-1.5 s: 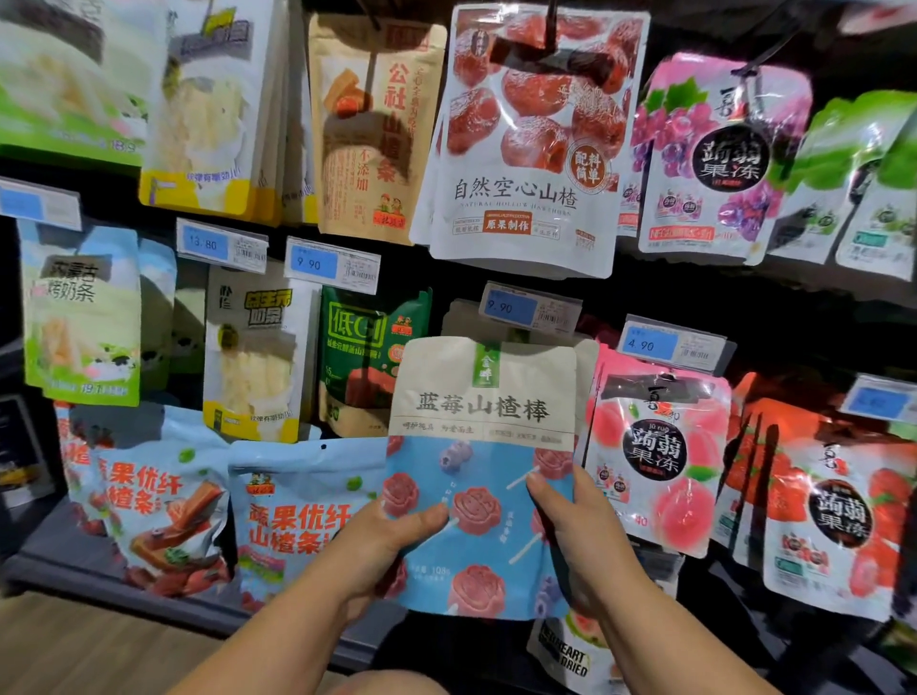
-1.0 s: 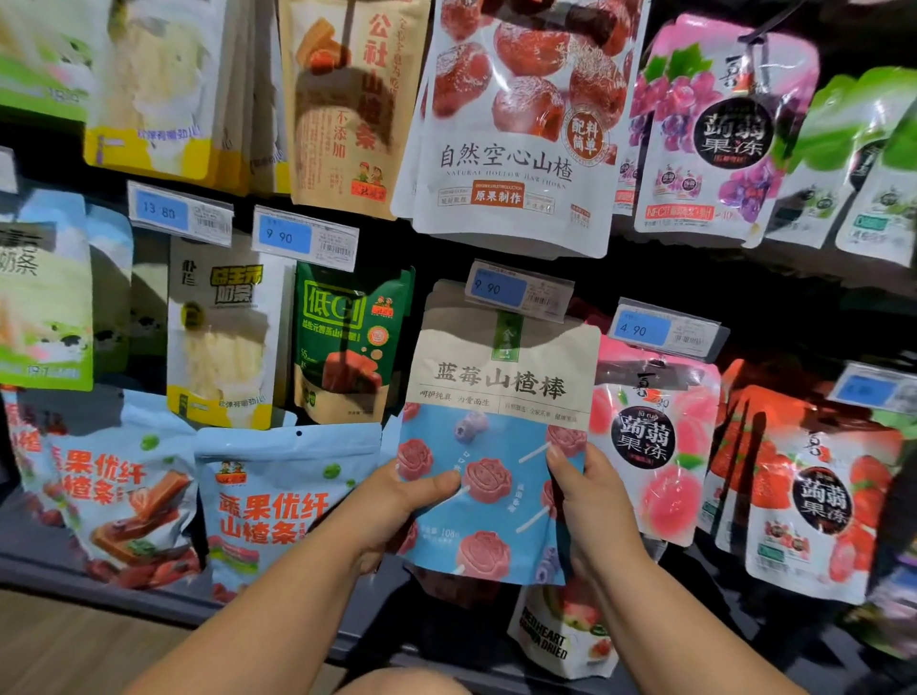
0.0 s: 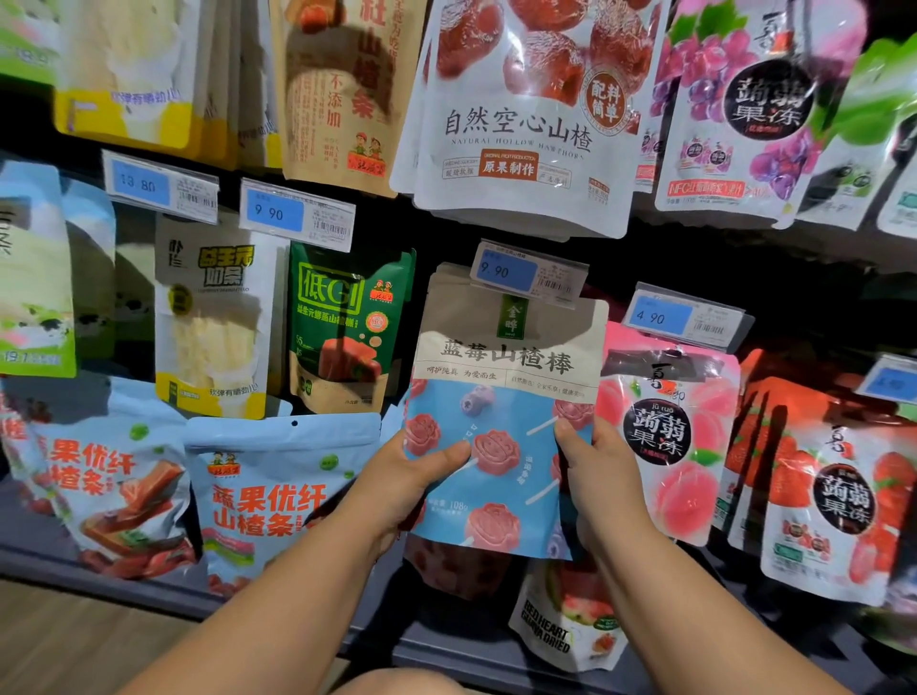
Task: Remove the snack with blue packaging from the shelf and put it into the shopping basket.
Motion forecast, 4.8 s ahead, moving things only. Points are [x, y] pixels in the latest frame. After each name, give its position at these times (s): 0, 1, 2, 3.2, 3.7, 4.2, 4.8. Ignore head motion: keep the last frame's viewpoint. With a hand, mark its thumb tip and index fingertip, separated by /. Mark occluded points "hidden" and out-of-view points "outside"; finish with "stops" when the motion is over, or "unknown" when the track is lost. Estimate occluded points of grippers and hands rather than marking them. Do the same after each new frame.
blue and cream hawthorn snack pouch: [499, 418] [487, 383] [487, 385] hidden hidden hidden hidden
left hand: [470, 450]/[470, 431] [469, 396]/[430, 398] [605, 459]/[579, 438] outside outside outside outside
right hand: [554, 419]/[547, 415] [507, 418]/[531, 414] [682, 473]/[668, 461] outside outside outside outside

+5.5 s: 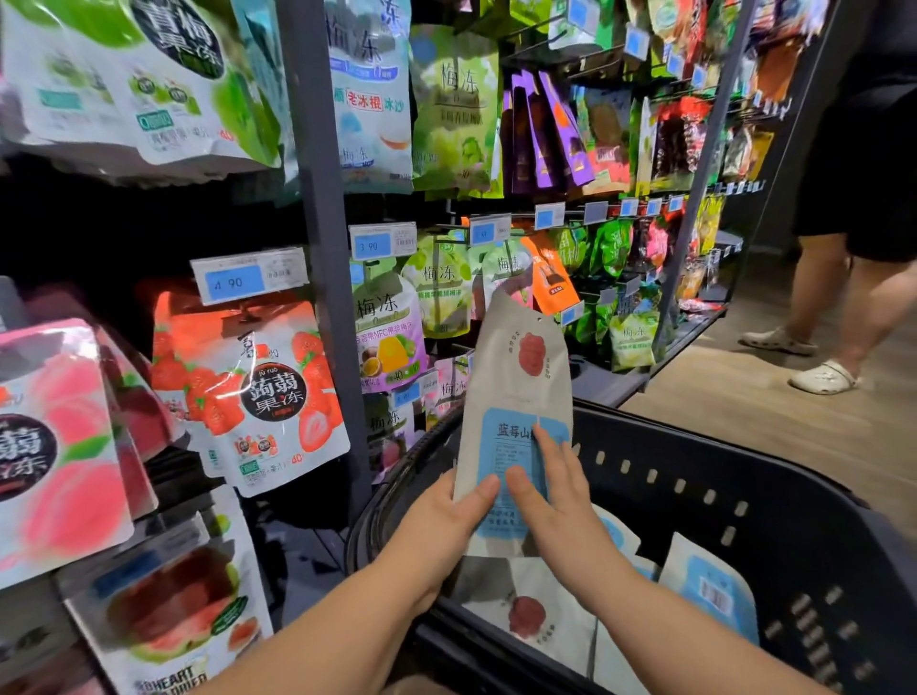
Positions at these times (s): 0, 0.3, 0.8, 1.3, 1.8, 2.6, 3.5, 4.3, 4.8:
blue and cream hawthorn snack pouch: [516, 427] [541, 432] [535, 430] [523, 417] [505, 432] [488, 421] [447, 405] [452, 419] [441, 428]
blue and cream hawthorn snack pouch: [695, 602] [695, 602] [695, 602] [695, 602] [695, 602] [696, 655] [624, 564] [578, 454] [551, 444]
left hand: [504, 471]/[505, 459] [526, 464]/[547, 484] [516, 487]/[521, 454] [506, 486]/[447, 444] [500, 501]/[497, 470] [488, 501]/[481, 459] [457, 469]/[445, 438] [487, 482]/[474, 452] [489, 485]/[485, 458]
right hand: [505, 463]/[531, 414] [520, 444]/[549, 407] [555, 454]/[533, 445] [587, 441]/[555, 431] [606, 442]/[567, 466] [665, 634]/[647, 605] [651, 499]/[664, 518] [645, 424]/[633, 442] [612, 418]/[633, 411]

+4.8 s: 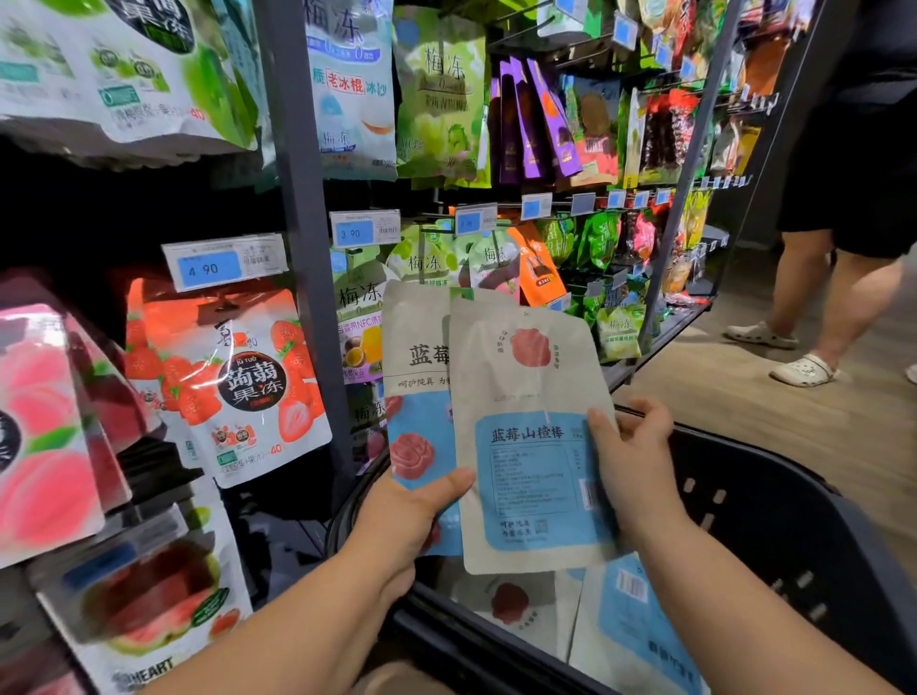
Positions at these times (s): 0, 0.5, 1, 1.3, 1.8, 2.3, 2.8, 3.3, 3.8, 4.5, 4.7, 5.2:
blue and cream hawthorn snack pouch: [421, 418] [405, 418] [430, 413] [443, 402] [355, 356] [35, 355] outside hidden hidden hidden hidden hidden
blue and cream hawthorn snack pouch: [530, 434] [489, 420] [492, 412] [522, 400] [553, 345] [186, 343] outside outside outside outside outside outside
left hand: [468, 476]/[466, 448] [461, 464]/[456, 440] [472, 473]/[468, 446] [478, 471]/[470, 439] [384, 426]/[370, 393] [139, 452]/[145, 404] outside unknown
right hand: [592, 409]/[613, 402] [465, 481]/[517, 407] [455, 513]/[511, 410] [513, 469]/[521, 412] [588, 407]/[567, 390] [324, 463]/[301, 406] outside outside outside outside outside outside

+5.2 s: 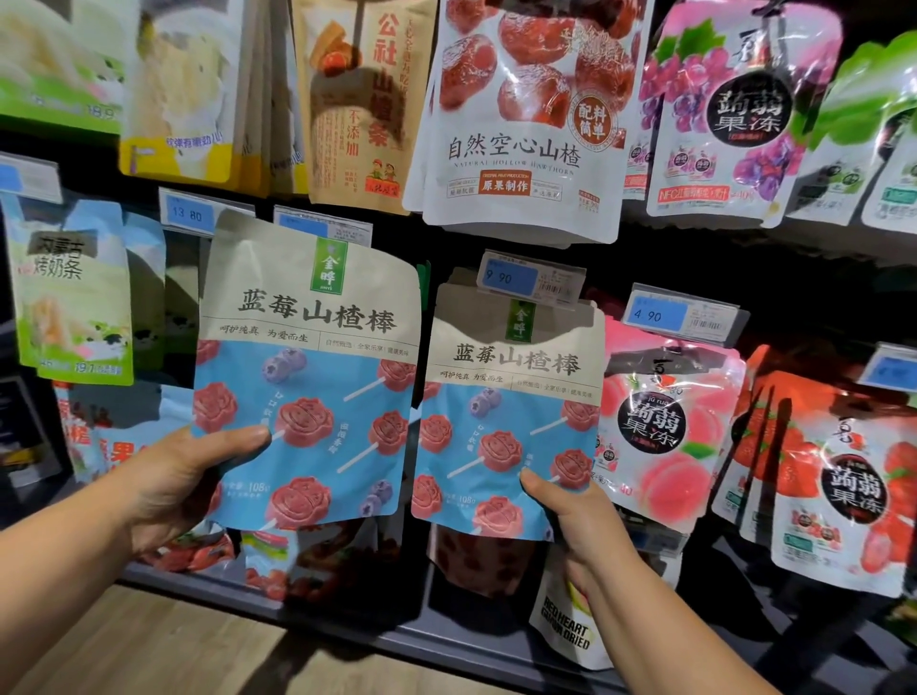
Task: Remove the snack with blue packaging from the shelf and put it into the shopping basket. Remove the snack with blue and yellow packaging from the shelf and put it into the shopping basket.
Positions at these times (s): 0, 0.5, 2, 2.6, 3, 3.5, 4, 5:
blue and cream hawthorn snack pouch: [305, 373] [332, 382] [500, 440] [502, 415] [501, 407] [499, 398] [496, 384] [496, 390]
blue and cream hawthorn snack pouch: [507, 413] [506, 402] [460, 288] hidden hidden hidden hidden hidden
left hand: [245, 480]/[297, 416] [271, 486]/[318, 424] [462, 495]/[473, 474] [479, 464]/[478, 443] [490, 433]/[431, 356] [489, 428]/[454, 356] [487, 410]/[445, 367] [663, 489]/[658, 473]
right hand: [516, 482]/[520, 455] [499, 452]/[505, 450] [522, 526]/[543, 479] [516, 486]/[541, 460] [522, 468]/[555, 446] [507, 455]/[550, 392] [510, 426]/[542, 385] [719, 497]/[697, 483]

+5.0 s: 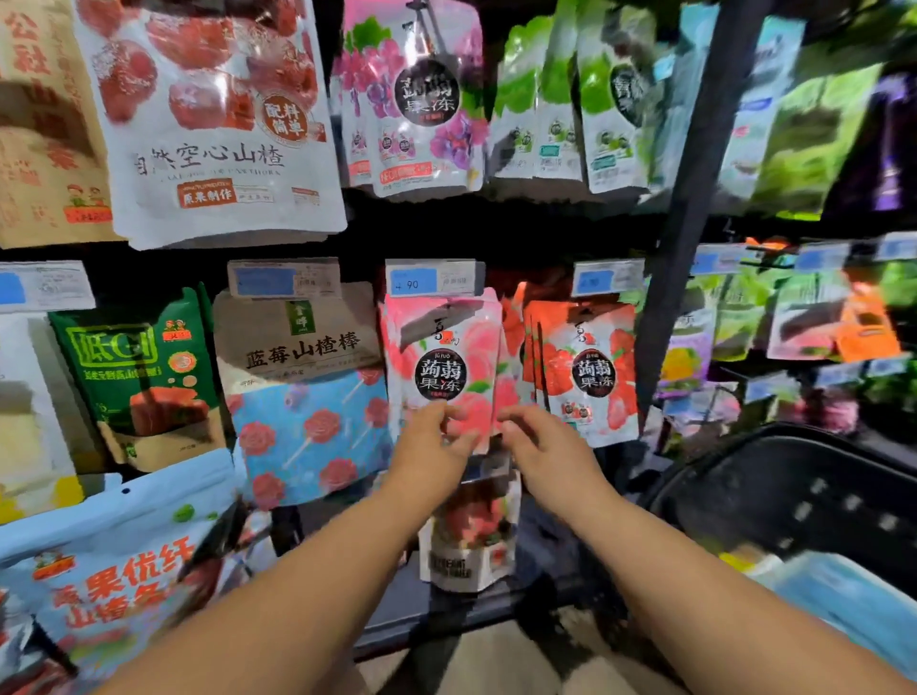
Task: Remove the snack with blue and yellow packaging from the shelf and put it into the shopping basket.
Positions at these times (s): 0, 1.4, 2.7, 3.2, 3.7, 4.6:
blue and cream hawthorn snack pouch: hidden outside [904, 552] [864, 505] [835, 466] [876, 479]
left hand: [472, 429]/[466, 418] [810, 575]/[782, 569] [812, 558]/[765, 529] [813, 493]/[817, 506] [792, 462]/[816, 468] [831, 491]/[777, 473]
right hand: [504, 422]/[492, 415] outside outside outside [898, 532]/[911, 480] outside

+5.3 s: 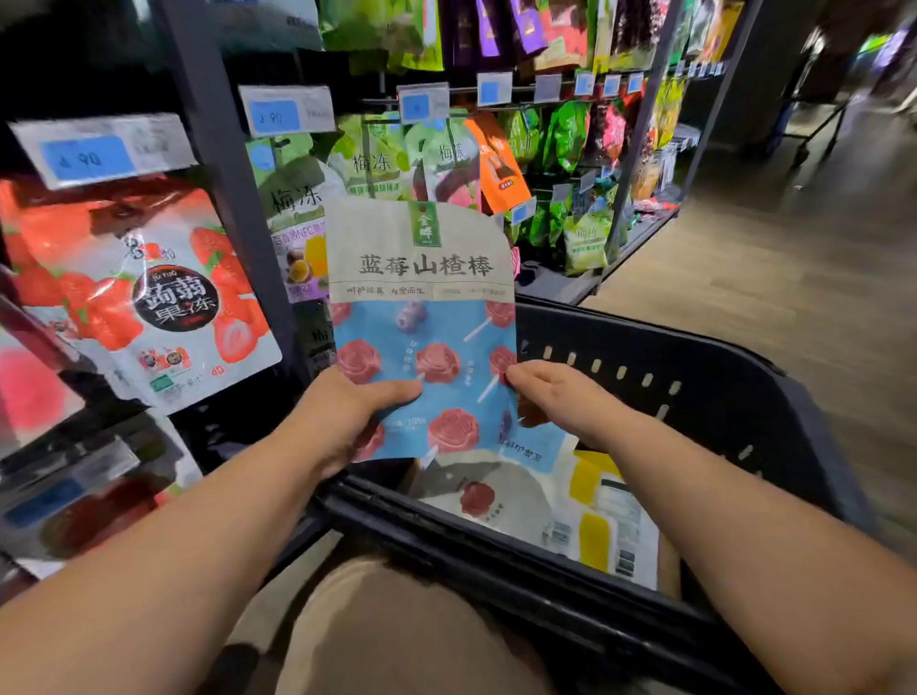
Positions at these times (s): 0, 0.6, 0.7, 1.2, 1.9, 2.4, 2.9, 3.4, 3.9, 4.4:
blue and cream hawthorn snack pouch: [423, 330] [400, 330] [398, 326] [394, 328] [367, 316] [282, 302] [31, 352] outside outside hidden
blue and cream hawthorn snack pouch: [490, 480] [501, 474] [500, 471] [489, 468] [541, 373] [524, 272] [277, 254] outside outside outside
left hand: [422, 393]/[422, 363] [408, 380]/[406, 349] [407, 380]/[406, 348] [403, 381]/[401, 347] [384, 359]/[372, 331] [285, 366]/[290, 346] [60, 446]/[65, 412] outside outside unknown
right hand: [502, 370]/[495, 388] [554, 512]/[512, 453] [541, 514]/[503, 461] [528, 484]/[502, 470] [565, 367]/[563, 391] [601, 250]/[572, 257] [436, 193]/[415, 212] [134, 274]/[131, 329] outside outside

